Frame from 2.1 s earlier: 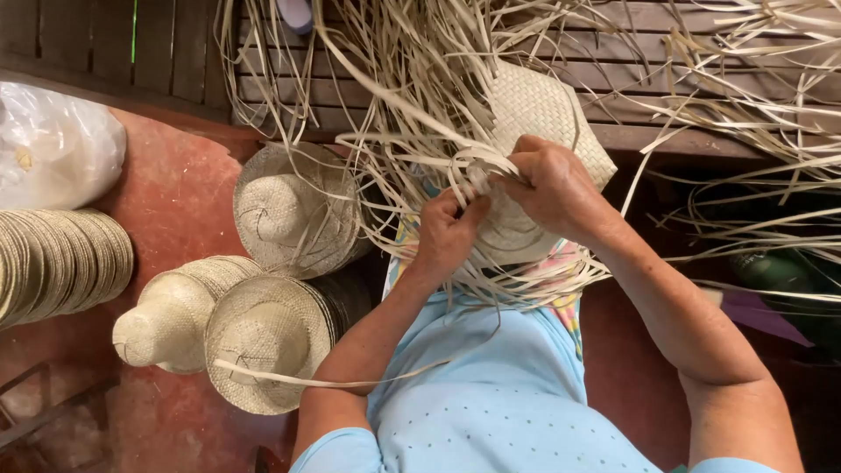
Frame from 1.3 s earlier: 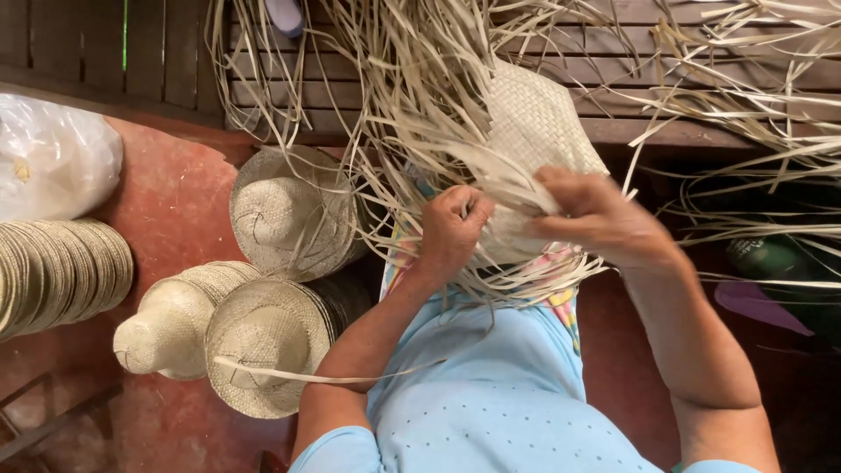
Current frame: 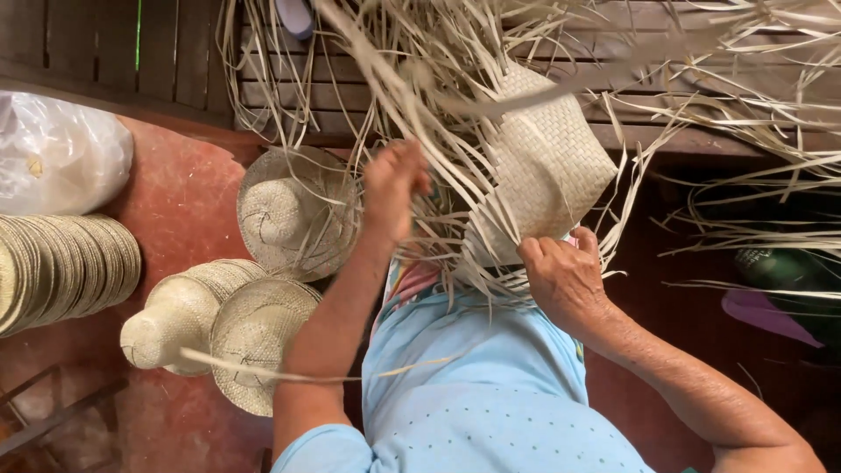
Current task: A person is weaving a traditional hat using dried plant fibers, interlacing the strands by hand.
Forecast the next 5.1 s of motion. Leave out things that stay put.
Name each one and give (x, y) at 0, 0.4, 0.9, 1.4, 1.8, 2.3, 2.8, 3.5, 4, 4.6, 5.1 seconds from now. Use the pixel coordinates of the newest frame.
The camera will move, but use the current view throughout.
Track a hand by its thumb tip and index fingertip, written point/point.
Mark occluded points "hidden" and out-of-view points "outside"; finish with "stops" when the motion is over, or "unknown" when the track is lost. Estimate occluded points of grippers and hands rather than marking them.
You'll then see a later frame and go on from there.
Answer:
left hand: (416, 141)/(418, 160) (505, 185)/(499, 198) (490, 193)/(471, 194) (486, 193)/(467, 190) (487, 186)/(477, 205) (474, 192)/(452, 186) (536, 298)/(547, 285) (478, 190)/(468, 194) (458, 238)/(450, 250) (483, 188)/(455, 183) (466, 194)/(461, 216)
right hand: (536, 258)/(536, 261) (533, 260)/(529, 254) (485, 201)/(472, 174) (489, 203)/(488, 187) (458, 230)/(449, 217) (364, 443)/(363, 437) (536, 199)/(544, 188) (506, 232)/(513, 237) (511, 231)/(515, 234) (503, 236)/(508, 238) (491, 239)/(498, 245)

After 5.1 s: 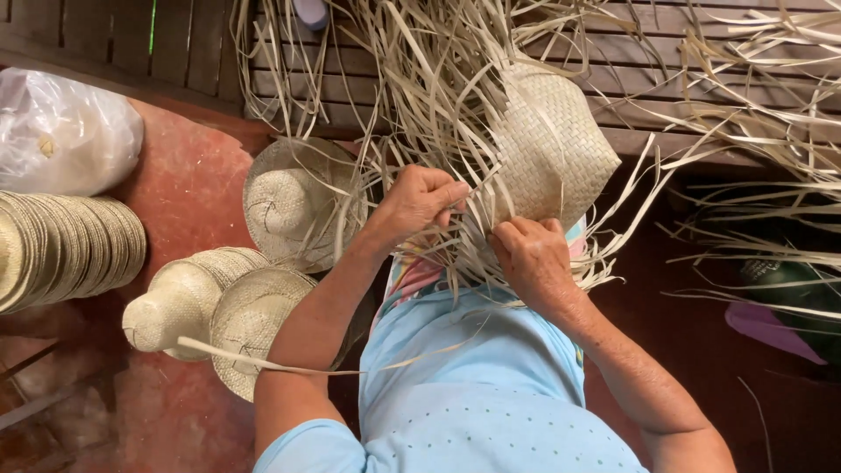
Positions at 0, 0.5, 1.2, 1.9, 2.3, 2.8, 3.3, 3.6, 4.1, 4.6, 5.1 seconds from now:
left hand: (470, 191)/(464, 213) (464, 190)/(458, 194) (473, 211)/(479, 208) (473, 204)/(475, 204) (469, 197)/(482, 191) (481, 193)/(484, 201) (478, 194)/(479, 198) (486, 206)/(478, 209) (474, 188)/(474, 211) (484, 191)/(487, 201) (490, 186)/(490, 203)
right hand: (493, 238)/(500, 244) (497, 237)/(502, 242) (469, 196)/(462, 181) (464, 196)/(469, 192) (480, 214)/(485, 215) (513, 214)/(509, 219) (511, 214)/(491, 210) (479, 177)/(455, 162) (501, 210)/(506, 210) (501, 213)/(533, 220) (509, 209)/(519, 230)

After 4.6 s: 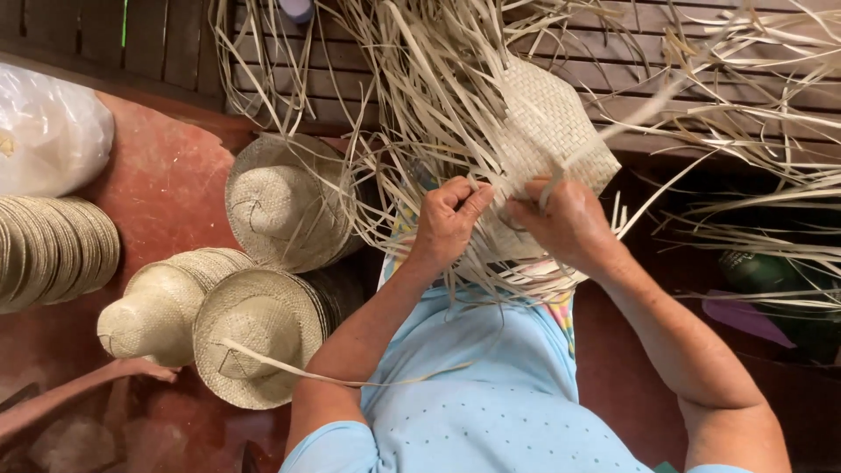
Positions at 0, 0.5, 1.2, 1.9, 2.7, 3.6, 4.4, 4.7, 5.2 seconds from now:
left hand: (483, 188)/(485, 198) (490, 184)/(490, 200) (492, 185)/(496, 198) (503, 176)/(488, 206) (503, 181)/(483, 213) (499, 180)/(487, 206) (493, 179)/(476, 213) (503, 180)/(476, 223) (512, 185)/(487, 210)
right hand: (501, 211)/(533, 217) (511, 207)/(521, 228) (489, 173)/(493, 168) (518, 204)/(545, 211) (527, 206)/(548, 210) (526, 205)/(513, 204) (492, 179)/(495, 171) (501, 181)/(509, 177) (635, 188)/(655, 130)

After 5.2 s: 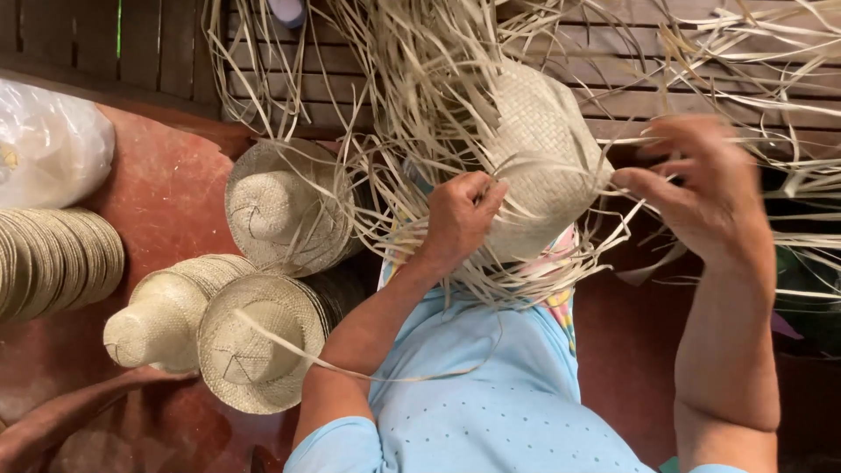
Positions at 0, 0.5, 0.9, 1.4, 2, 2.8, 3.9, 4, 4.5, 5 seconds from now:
partly woven straw hat with loose strands: (534, 155) (530, 154) (526, 159) (541, 148) (530, 171) (578, 94) (501, 143) (499, 135) (517, 133) (519, 132)
left hand: (504, 184)/(479, 211) (493, 188)/(486, 203) (376, 72)/(385, 92) (452, 160)/(457, 168) (497, 226)/(482, 270) (481, 178)/(477, 163) (465, 216)/(460, 219) (463, 210)/(459, 217) (467, 196)/(450, 192) (466, 197)/(467, 204)
right hand: (624, 184)/(644, 125) (499, 256)/(528, 235) (560, 271)/(545, 277) (546, 244)/(555, 220) (581, 98)/(555, 107) (594, 61)/(580, 50) unknown

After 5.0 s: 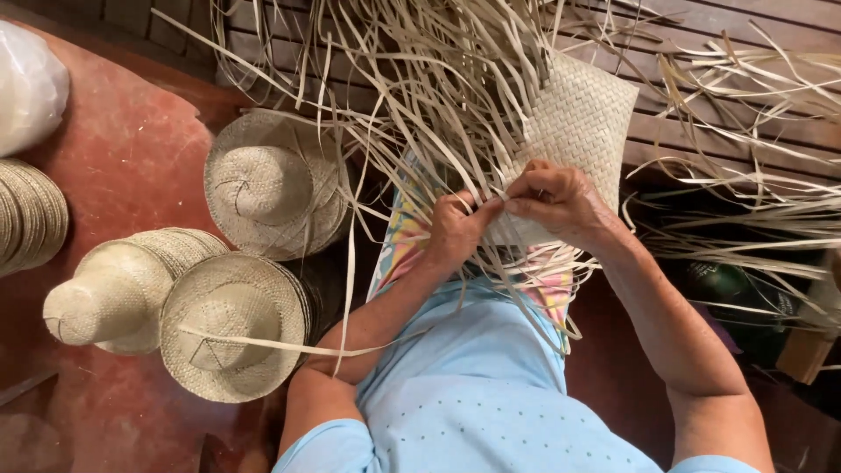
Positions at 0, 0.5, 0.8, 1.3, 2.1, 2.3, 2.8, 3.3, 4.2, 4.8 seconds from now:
left hand: (499, 202)/(497, 210) (458, 210)/(451, 214) (473, 243)/(471, 234) (372, 302)/(456, 266) (447, 206)/(425, 211) (486, 218)/(445, 233) (469, 202)/(471, 228) (466, 211)/(458, 211) (473, 219)/(474, 215) (476, 219)/(477, 222)
right hand: (503, 210)/(502, 206) (473, 274)/(467, 274) (514, 223)/(510, 206) (490, 219)/(486, 214) (481, 240)/(485, 240) (483, 242)/(485, 240) (478, 247)/(480, 241) (480, 246)/(482, 241) (469, 216)/(473, 208) (471, 201)/(471, 206)

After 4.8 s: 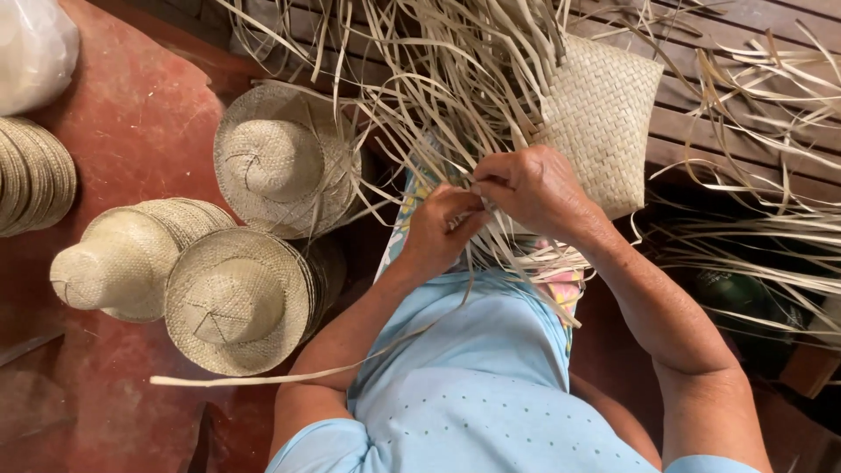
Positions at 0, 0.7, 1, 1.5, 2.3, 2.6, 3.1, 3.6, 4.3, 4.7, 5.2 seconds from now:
left hand: (486, 205)/(487, 209) (491, 202)/(490, 207) (494, 210)/(492, 206) (495, 212)/(495, 214) (492, 198)/(485, 218) (500, 200)/(496, 209) (510, 211)/(507, 215) (513, 208)/(509, 214) (510, 205)/(504, 214) (512, 193)/(507, 212) (516, 190)/(514, 194)
right hand: (483, 185)/(482, 191) (517, 254)/(521, 258) (506, 242)/(514, 248) (512, 216)/(497, 217) (508, 229)/(515, 232) (535, 255)/(541, 263) (528, 248)/(552, 270) (530, 240)/(533, 259) (515, 187)/(517, 199) (513, 245)/(528, 247) (525, 220)/(549, 211)

